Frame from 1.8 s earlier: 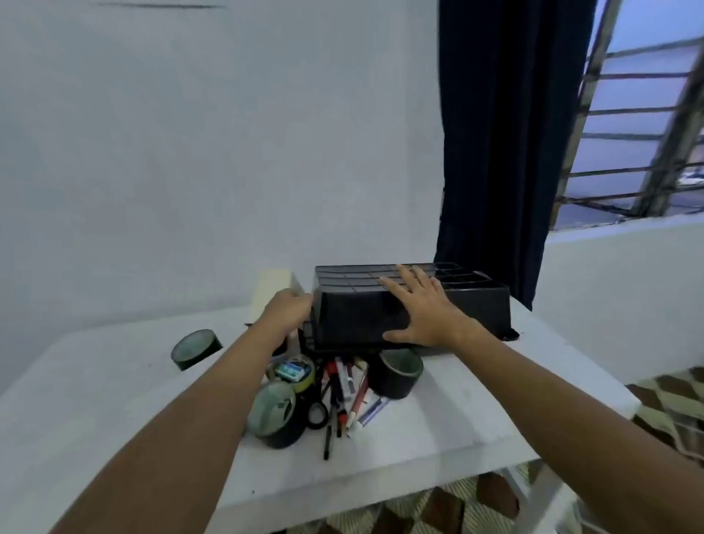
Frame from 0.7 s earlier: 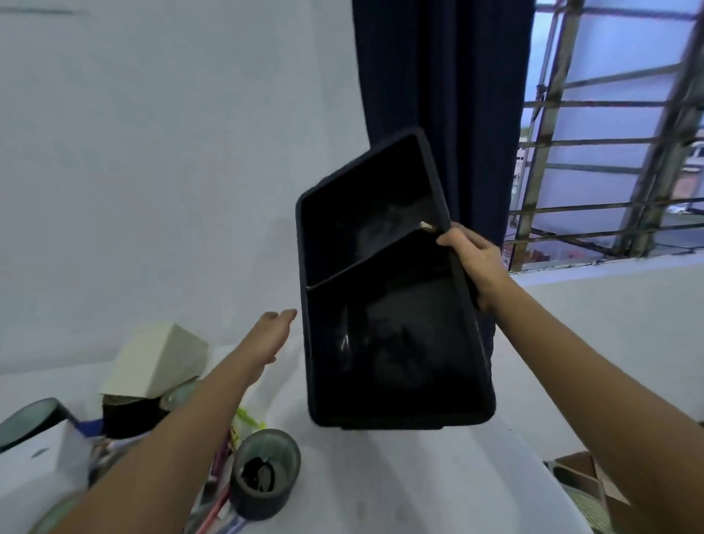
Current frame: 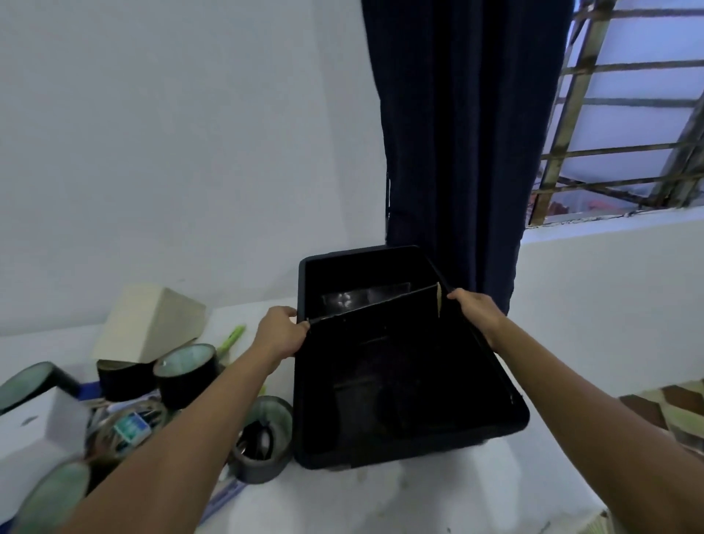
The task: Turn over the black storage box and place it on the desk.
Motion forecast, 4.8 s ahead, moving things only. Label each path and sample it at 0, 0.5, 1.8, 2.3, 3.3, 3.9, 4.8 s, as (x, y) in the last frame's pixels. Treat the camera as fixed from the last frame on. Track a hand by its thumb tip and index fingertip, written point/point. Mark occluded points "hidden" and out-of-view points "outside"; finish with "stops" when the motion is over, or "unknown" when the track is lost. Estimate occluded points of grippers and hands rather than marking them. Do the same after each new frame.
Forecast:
black storage box: (401, 358) (399, 369) (400, 370) (401, 368) (420, 368) (402, 338) (405, 324)
left hand: (307, 322)/(295, 313) (330, 337)/(321, 322) (328, 323)/(326, 314) (332, 333)/(325, 327) (346, 326)/(340, 312) (343, 406)/(346, 393) (248, 345)/(249, 335)
right hand: (450, 295)/(443, 307) (429, 315)/(424, 286) (424, 310)/(423, 300) (423, 312)/(420, 299) (522, 351)/(508, 319) (434, 389)/(436, 393) (278, 350)/(272, 332)

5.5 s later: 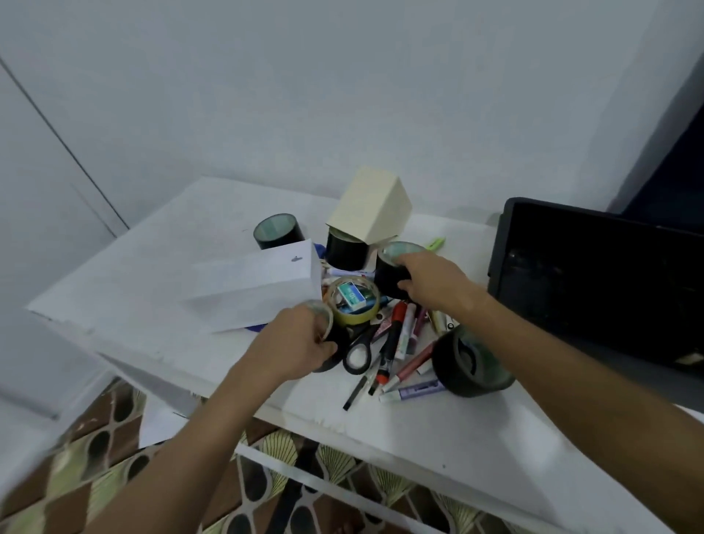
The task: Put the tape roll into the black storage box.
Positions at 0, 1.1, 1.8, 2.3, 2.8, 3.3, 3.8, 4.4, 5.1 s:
black tape roll: (324, 336) (554, 219) (539, 243) stops
black tape roll: (397, 269) (613, 242) (597, 258) (604, 257) stops
black tape roll: (278, 233) (278, 233) (278, 233) (278, 233) (285, 237) (288, 232) (380, 149) (558, 247) (551, 280)
black tape roll: (347, 250) (347, 250) (347, 250) (347, 250) (339, 250) (343, 251) (412, 188) (606, 288) (596, 300)
left hand: (338, 343)/(318, 346) (553, 226)/(560, 223) (532, 254)/(532, 259) (460, 196)/(458, 188) (285, 219)/(277, 220) (282, 236)/(278, 235) (362, 150)/(372, 153) (551, 263)/(550, 259) (521, 291)/(528, 292)
right hand: (401, 281)/(396, 261) (611, 270)/(609, 253) (576, 295)/(589, 267) (497, 230)/(492, 215) (338, 244)/(344, 241) (334, 239)/(350, 235) (413, 171)/(420, 170) (615, 308)/(621, 295) (601, 326)/(597, 326)

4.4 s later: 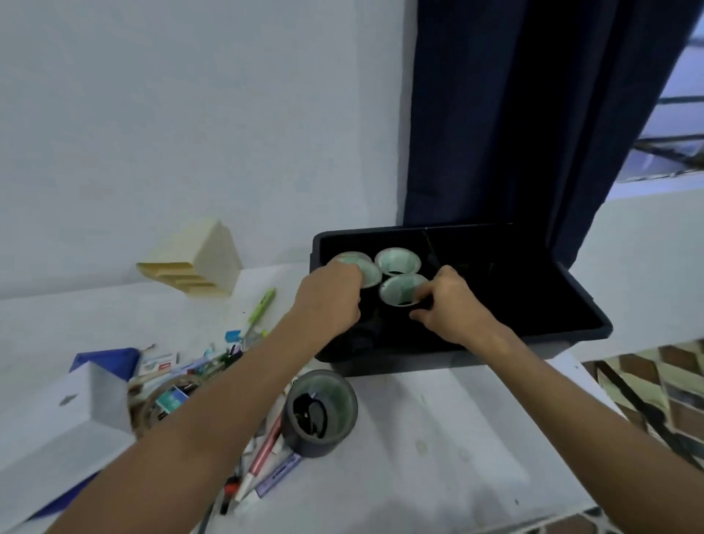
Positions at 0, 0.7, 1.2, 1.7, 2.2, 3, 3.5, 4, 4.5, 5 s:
black tape roll: (357, 273) (362, 304) (355, 302) stops
black tape roll: (319, 412) (319, 412) (319, 412) (320, 411) (277, 369) (376, 252) stops
yellowish clear tape roll: (171, 403) (171, 403) (171, 403) (186, 409) (220, 326) (378, 300) (381, 295) stops
white storage box: (64, 440) (64, 440) (64, 440) (64, 440) (64, 440) (64, 440) (64, 440) (64, 440) (64, 440) (6, 463)
left hand: (352, 293)/(352, 288) (343, 323)/(345, 325) (273, 325)/(276, 313) (175, 398)/(190, 371) (184, 307)/(190, 307) (350, 284)/(349, 286) (352, 283)/(356, 293) (350, 272)/(346, 281) (210, 300)/(212, 296) (14, 472)/outside
right hand: (412, 312)/(413, 298) (413, 326)/(412, 326) (312, 359)/(308, 344) (290, 384)/(284, 377) (289, 336)/(286, 327) (398, 244)/(404, 249) (392, 232)/(399, 254) (385, 244)/(396, 237) (262, 312)/(257, 308) (102, 434)/(89, 367)

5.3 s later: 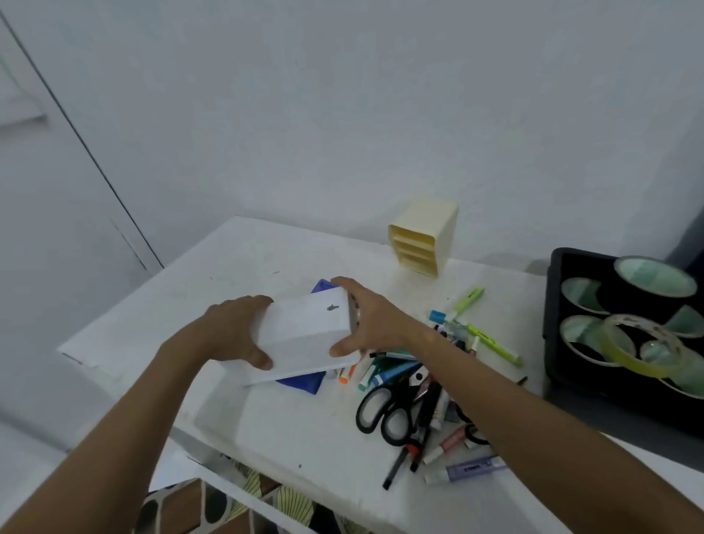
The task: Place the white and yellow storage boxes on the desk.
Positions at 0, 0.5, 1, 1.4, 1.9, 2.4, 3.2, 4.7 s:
white storage box: (297, 336) (403, 206) (466, 169) (362, 150) (367, 209) (381, 213) (385, 219) (385, 219)
yellow storage box: (424, 236) (424, 236) (424, 236) (424, 236) (418, 229) (428, 232) (462, 253) (470, 247)
left hand: (273, 364)/(273, 301) (380, 212)/(391, 230) (480, 196)/(470, 135) (356, 172)/(372, 140) (355, 218)/(362, 219) (373, 240)/(362, 242) (435, 247)/(443, 256) (436, 344)/(438, 335)
right hand: (332, 354)/(332, 279) (479, 180)/(457, 180) (487, 142)/(488, 124) (409, 185)/(422, 149) (418, 246)/(424, 210) (430, 226)/(420, 205) (474, 225)/(496, 213) (468, 361)/(466, 355)

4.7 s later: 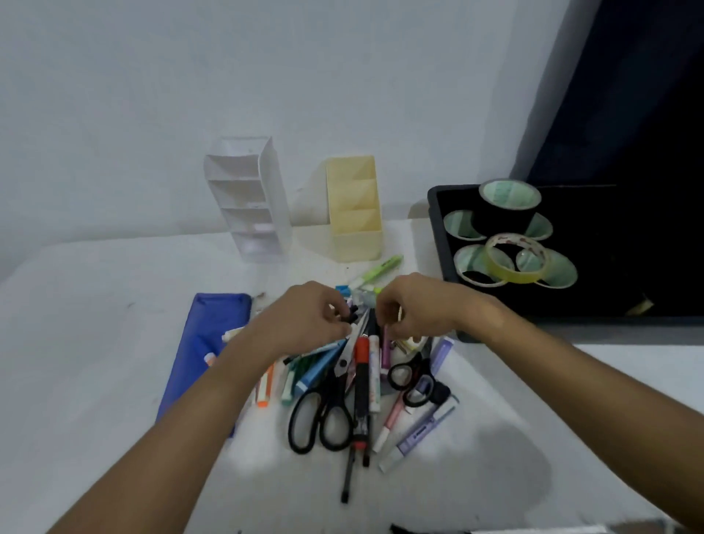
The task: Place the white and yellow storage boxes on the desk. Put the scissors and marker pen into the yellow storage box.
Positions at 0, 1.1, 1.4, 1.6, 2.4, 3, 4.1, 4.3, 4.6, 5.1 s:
large black scissors: (326, 402) (339, 389) (334, 388) (325, 335) (337, 101) (343, 143) (331, 159) stops
small black scissors: (415, 373) (426, 356) (426, 348) (415, 299) (376, 114) (360, 156) (350, 174) stops
black marker with red cap: (361, 391) (361, 391) (361, 391) (361, 391) (361, 391) (361, 391) (361, 391) (361, 391) (357, 373) (337, 329)
white marker: (374, 373) (374, 373) (374, 373) (374, 373) (374, 373) (374, 373) (374, 373) (374, 373) (375, 368) (380, 310)
left hand: (351, 325)/(350, 314) (360, 435)/(341, 379) (354, 410)/(328, 406) (351, 325)/(331, 364) (343, 79)/(326, 85) (345, 128)/(330, 143) (352, 356)/(352, 351) (383, 428)/(363, 405) (371, 423)/(351, 400) (331, 330)/(332, 333)
right hand: (387, 330)/(383, 324) (406, 392)/(380, 365) (416, 388)/(378, 368) (401, 335)/(381, 318) (386, 96)/(377, 93) (364, 145)/(366, 141) (387, 348)/(373, 343) (388, 409)/(370, 390) (364, 417)/(356, 387) (391, 324)/(386, 316)

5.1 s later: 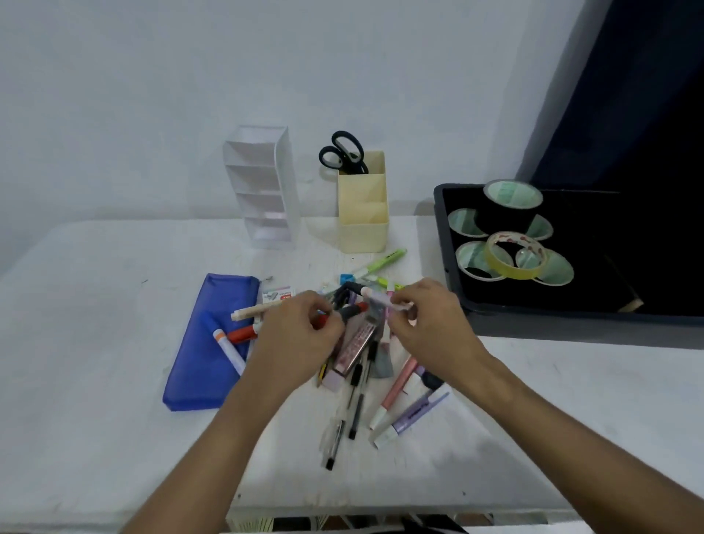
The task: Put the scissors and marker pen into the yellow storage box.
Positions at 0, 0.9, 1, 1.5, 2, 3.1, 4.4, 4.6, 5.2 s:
black marker with red cap: (341, 314) (344, 180) (341, 184) (343, 192) hidden (342, 194) stops
white marker: (383, 298) (372, 174) (367, 179) (353, 191) hidden (351, 194) stops
white marker with orange band: (229, 350) (229, 350) (229, 350) (229, 350) (229, 350) (226, 318) (361, 183) (363, 184) (354, 191)
white marker with red cap: (244, 333) (244, 333) (244, 333) (244, 333) (244, 333) (274, 315) (373, 186) (373, 187) (363, 188)
left hand: (336, 312)/(336, 314) (340, 168)/(338, 175) (339, 174)/(337, 180) (345, 185)/(340, 185) (307, 208)/(309, 196) (250, 320)/(230, 328) (367, 186)/(362, 182) (368, 185)/(365, 186) (330, 235)/(334, 219)
right hand: (393, 310)/(388, 302) (376, 169)/(362, 166) (370, 174)/(357, 165) (353, 186)/(353, 158) (335, 209)/(327, 198) (297, 313)/(300, 298) (370, 193)/(373, 196) (371, 191)/(376, 197) (350, 249)/(347, 233)

